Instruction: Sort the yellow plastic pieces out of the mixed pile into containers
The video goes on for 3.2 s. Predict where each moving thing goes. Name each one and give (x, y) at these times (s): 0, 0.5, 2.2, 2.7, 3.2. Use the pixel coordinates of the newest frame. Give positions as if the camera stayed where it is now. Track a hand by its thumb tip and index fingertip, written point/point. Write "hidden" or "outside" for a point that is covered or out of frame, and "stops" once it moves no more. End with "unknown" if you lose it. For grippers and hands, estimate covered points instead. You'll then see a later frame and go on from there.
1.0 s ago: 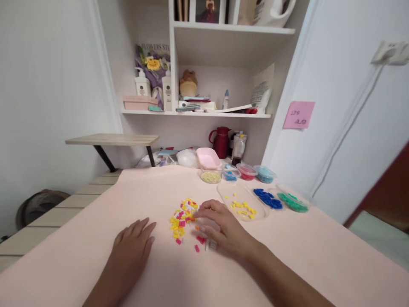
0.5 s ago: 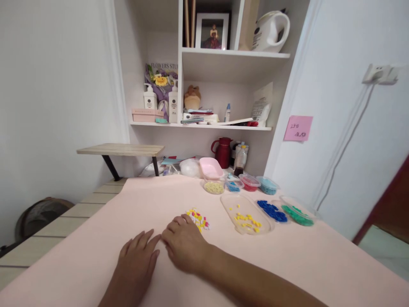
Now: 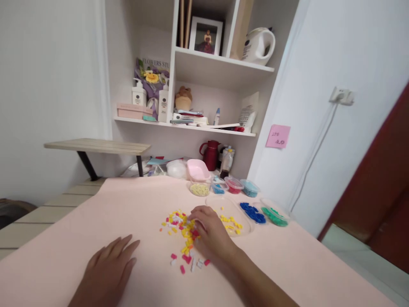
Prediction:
right hand: (200, 224)/(189, 222) (198, 249)/(186, 257) (202, 250)/(203, 246) (205, 248)/(204, 246) (236, 213)/(229, 206)

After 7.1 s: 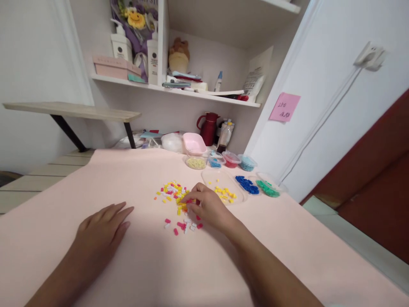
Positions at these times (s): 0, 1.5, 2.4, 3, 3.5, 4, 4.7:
right hand: (192, 206)/(182, 204) (218, 178)/(211, 175) (198, 210)/(191, 214) (198, 205)/(186, 206) (191, 212)/(182, 209) (196, 213)/(191, 211) (198, 207)/(191, 201)

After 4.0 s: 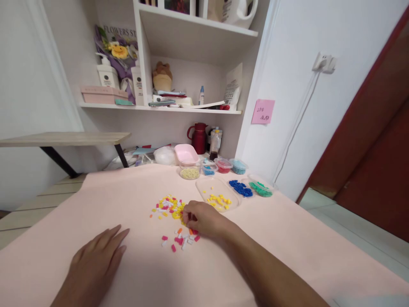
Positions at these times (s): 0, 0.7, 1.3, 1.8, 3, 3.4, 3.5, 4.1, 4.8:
yellow plastic piece: hidden hidden hidden hidden hidden hidden hidden (191, 214) (204, 195)
right hand: (192, 226)/(187, 225) (194, 220)/(186, 214) (208, 195)/(204, 192) (195, 210)/(189, 210) (209, 194)/(203, 189) (196, 208)/(189, 208) (194, 213)/(186, 210) (198, 217)/(190, 214) (212, 198)/(207, 196)

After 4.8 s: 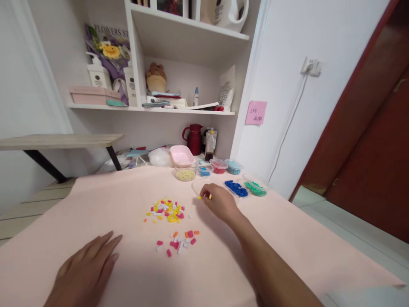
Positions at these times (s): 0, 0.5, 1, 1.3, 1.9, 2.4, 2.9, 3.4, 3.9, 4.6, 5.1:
yellow plastic piece: hidden hidden hidden hidden hidden hidden hidden (174, 227) (172, 230) (197, 195) hidden
right hand: (208, 199)/(203, 198) (187, 219)/(177, 216) (191, 217)/(179, 217) (194, 215)/(184, 217) (189, 220)/(184, 220) (209, 192)/(202, 184) (185, 220)/(172, 219) (186, 223)/(171, 226) (181, 230)/(167, 230) (200, 200)/(197, 198) (204, 190)/(198, 189)

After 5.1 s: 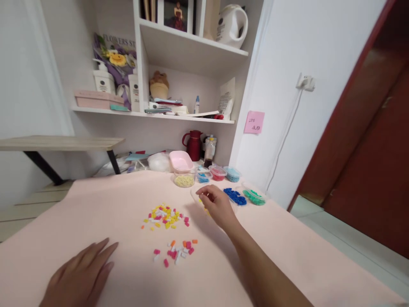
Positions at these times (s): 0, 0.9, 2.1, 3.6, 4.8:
right hand: (202, 197)/(197, 195) (194, 218)/(182, 212) (185, 226)/(179, 223) (189, 225)/(179, 229) (214, 188)/(210, 187)

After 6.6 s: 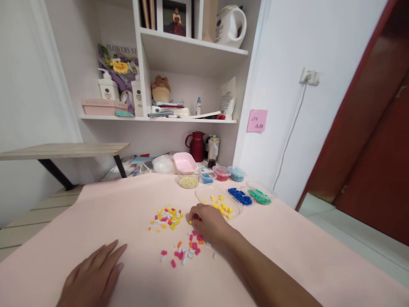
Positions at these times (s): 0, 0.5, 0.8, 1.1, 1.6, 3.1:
right hand: (198, 222)/(191, 223) (208, 199)/(199, 197) (187, 219)/(178, 217) (189, 219)/(179, 217) (188, 223)/(182, 222) (206, 196)/(200, 195)

